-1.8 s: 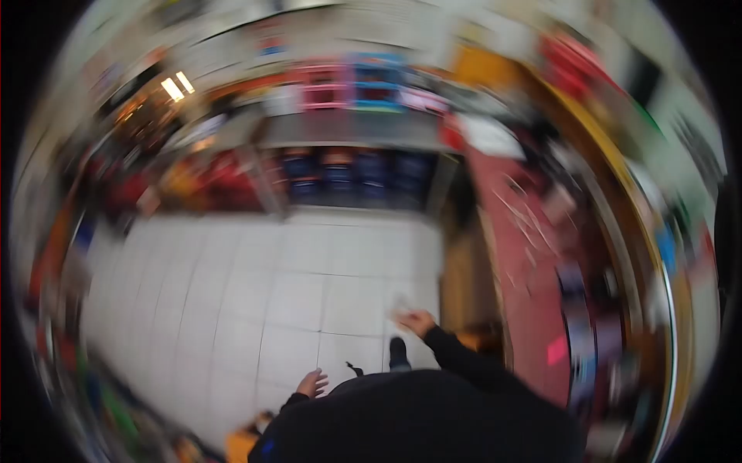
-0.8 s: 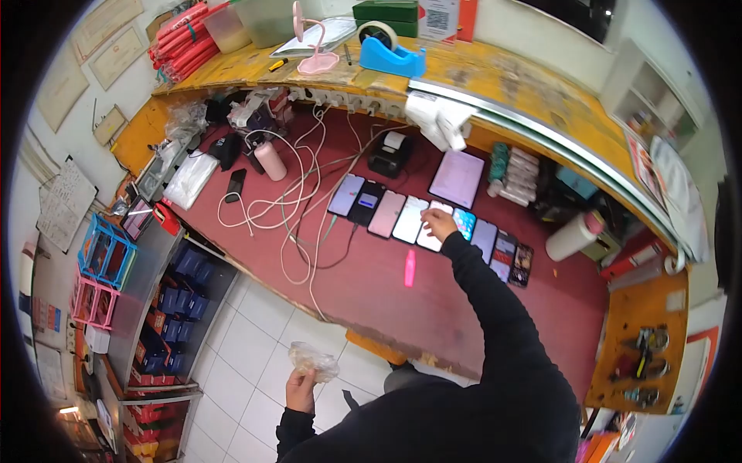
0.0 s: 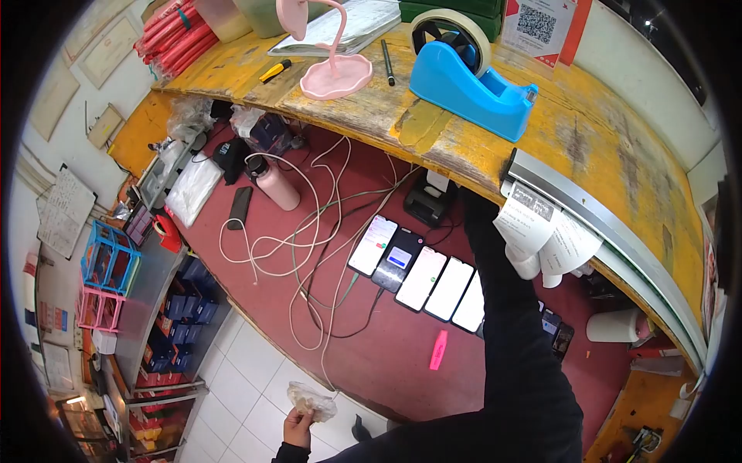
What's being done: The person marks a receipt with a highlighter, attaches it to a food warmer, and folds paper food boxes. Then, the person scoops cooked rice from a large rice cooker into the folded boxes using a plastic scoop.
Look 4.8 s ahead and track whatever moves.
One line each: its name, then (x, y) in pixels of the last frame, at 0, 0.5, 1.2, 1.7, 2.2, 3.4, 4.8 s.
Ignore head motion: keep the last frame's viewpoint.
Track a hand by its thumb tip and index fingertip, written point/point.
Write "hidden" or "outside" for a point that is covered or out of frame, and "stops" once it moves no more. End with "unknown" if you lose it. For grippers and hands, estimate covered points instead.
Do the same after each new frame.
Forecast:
clear plastic bag with food: (312, 403) (283, 363) (346, 256) stops
white paper receipt: (437, 182) (440, 168) (340, 301) (273, 306) (347, 407) (340, 397) (371, 361)
pink highlighter: (438, 351) (438, 351) (438, 351) (438, 351) (438, 351) (438, 351) (399, 369)
left hand: (311, 411)/(312, 404) (274, 374)/(276, 365) (313, 269)/(317, 264) (265, 322)/(270, 284) (293, 401)/(312, 407) (337, 402)/(338, 378) (372, 380)/(365, 350)
right hand: (450, 164)/(460, 165) (440, 153)/(453, 152) (327, 311)/(344, 288) (275, 286)/(289, 260) (459, 353)/(447, 331) (594, 307)/(630, 282) (392, 375)/(403, 350)

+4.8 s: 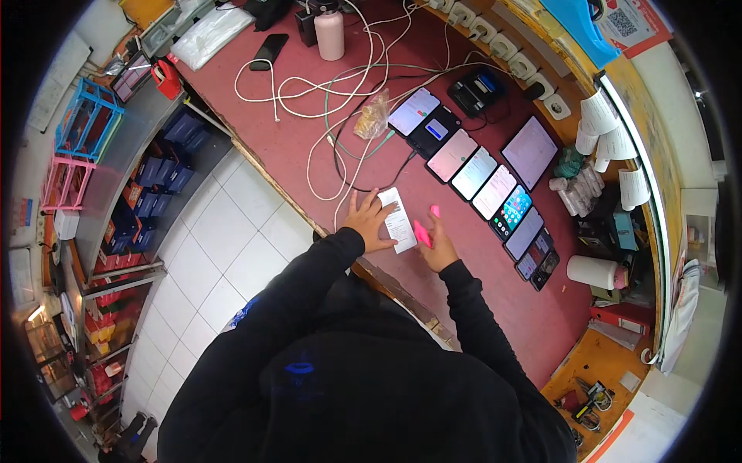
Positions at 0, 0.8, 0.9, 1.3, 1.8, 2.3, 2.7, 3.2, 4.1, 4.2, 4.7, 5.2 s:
white paper receipt: (397, 220) (395, 219) (396, 219) (395, 219) (395, 219) (396, 220) (396, 220) (397, 220) (430, 215) (431, 218) (362, 201) (349, 235)
pink highlighter: (422, 235) (413, 233) (415, 233) (410, 231) (407, 238) (420, 244) (415, 239) (413, 249) (442, 230) (441, 229) (424, 250) (424, 250)
right hand: (416, 239)/(431, 215) (411, 233)/(418, 229) (412, 233)/(420, 231) (405, 229)/(417, 235) (403, 236)/(414, 241) (415, 241)/(424, 247) (410, 237)/(420, 243) (408, 246)/(416, 250) (450, 227)/(441, 232) (450, 226)/(441, 230) (527, 269)/(543, 272) (534, 281)/(562, 278)

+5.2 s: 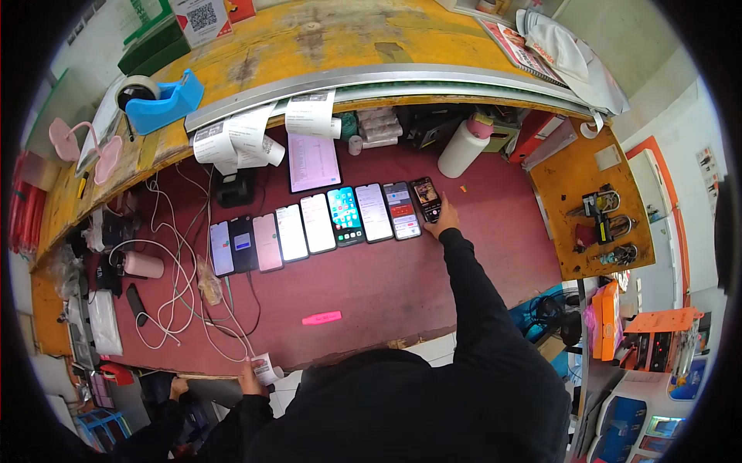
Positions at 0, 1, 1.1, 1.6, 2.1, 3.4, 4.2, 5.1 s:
clear plastic bag with food: (209, 282) (209, 282) (209, 282) (209, 282) (214, 284) (196, 405) hidden hidden
white paper receipt: (265, 369) (269, 383) (269, 384) (272, 429) hidden hidden outside hidden
left hand: (242, 358)/(260, 364) (252, 372)/(266, 376) (252, 374)/(267, 378) (258, 418)/(270, 423) (282, 449)/(297, 457) outside outside unknown
right hand: (425, 225)/(443, 192) (414, 190)/(439, 175) (414, 191)/(439, 176) (376, 185)/(396, 162) (212, 301)/(198, 291) (177, 404)/(179, 406) (204, 405)/(209, 402) (189, 422)/(194, 422)

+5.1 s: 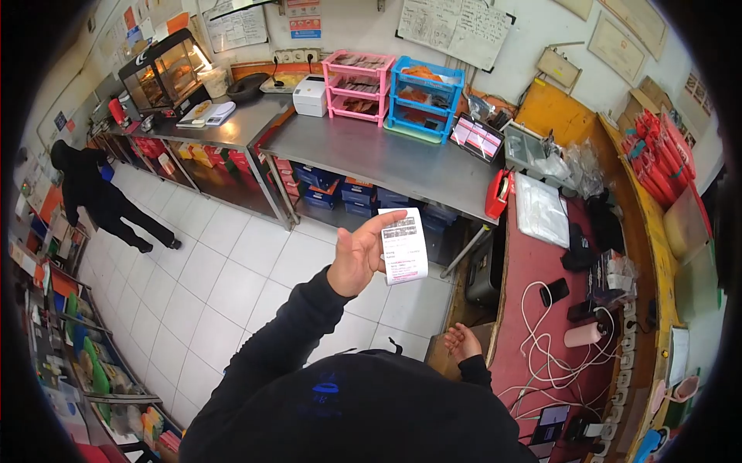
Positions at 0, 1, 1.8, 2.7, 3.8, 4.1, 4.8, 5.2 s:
white paper receipt: (403, 245) (339, 155) (568, 237) (595, 406) (562, 336) (549, 335) hidden hidden
white paper receipt: (597, 430) (597, 430) (597, 430) (597, 430) (597, 430) (597, 430) (535, 385) (537, 430)
left hand: (330, 225)/(406, 216) (266, 149)/(350, 95) (530, 162)/(572, 189) (610, 372)/(613, 386) (573, 313)/(566, 325) (561, 312)/(554, 324) (559, 424)/(558, 414) (555, 458)/(546, 460)
right hand: (464, 326)/(457, 324) (459, 316)/(452, 317) (507, 388)/(501, 385) outside (616, 435)/(613, 438) (628, 436)/(626, 438) (586, 418)/(590, 404) outside/(612, 459)

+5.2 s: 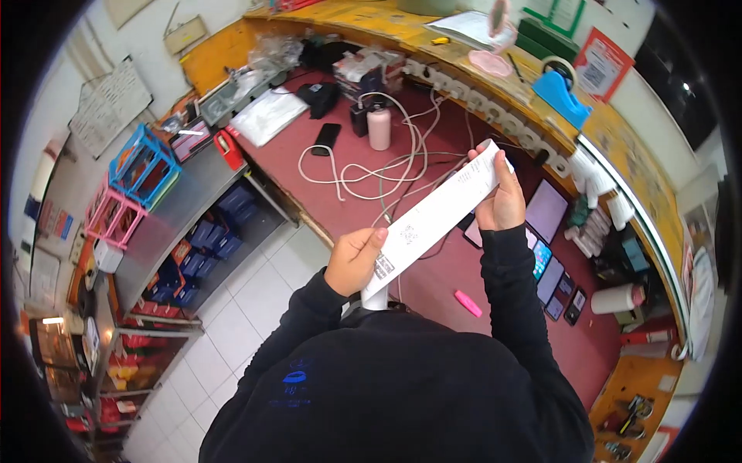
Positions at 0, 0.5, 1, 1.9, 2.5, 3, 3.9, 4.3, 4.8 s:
white paper receipt: (427, 222) (326, 251) (332, 217) (429, 285) (433, 281) stops
white paper receipt: hidden (640, 253) (640, 239) (633, 233) stops
pink highlighter: (467, 303) (467, 303) (467, 303) (478, 300) (455, 289) (449, 276) (453, 276) stops
left hand: (384, 235)/(391, 245) (333, 213)/(343, 217) (346, 196)/(356, 193) (433, 290)/(440, 268) (435, 286)/(439, 256) stops
right hand: (504, 155)/(487, 146) (642, 249)/(664, 242) (644, 233)/(651, 231) (472, 299)/(478, 294) (451, 290)/(464, 278) (447, 276)/(451, 273) (449, 275)/(457, 281) stops

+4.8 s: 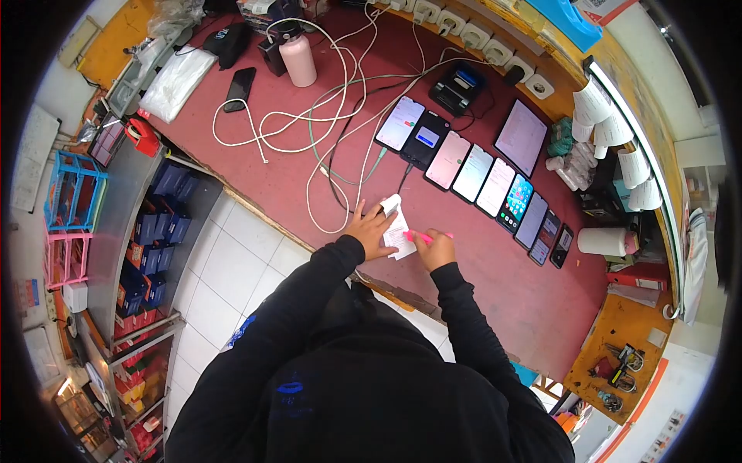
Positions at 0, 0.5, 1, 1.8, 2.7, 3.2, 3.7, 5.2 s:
white paper receipt: (398, 227) (396, 227) (396, 227) (408, 226) (399, 243) (333, 300) hidden hidden
pink highlighter: (419, 237) (417, 244) (415, 244) (443, 260) (435, 260) (410, 278) hidden hidden
left hand: (394, 249)/(395, 212) (394, 255)/(394, 212) (394, 256)/(395, 212) (407, 228)/(413, 222) (407, 232)/(408, 236) (341, 298)/(351, 294) (337, 395)/(340, 391) outside
right hand: (414, 235)/(425, 241) (411, 240)/(421, 247) (407, 242)/(418, 249) (444, 260)/(436, 263) (430, 257)/(425, 257) (348, 373)/(342, 369) (245, 436)/(244, 430) (161, 410)/(163, 405)

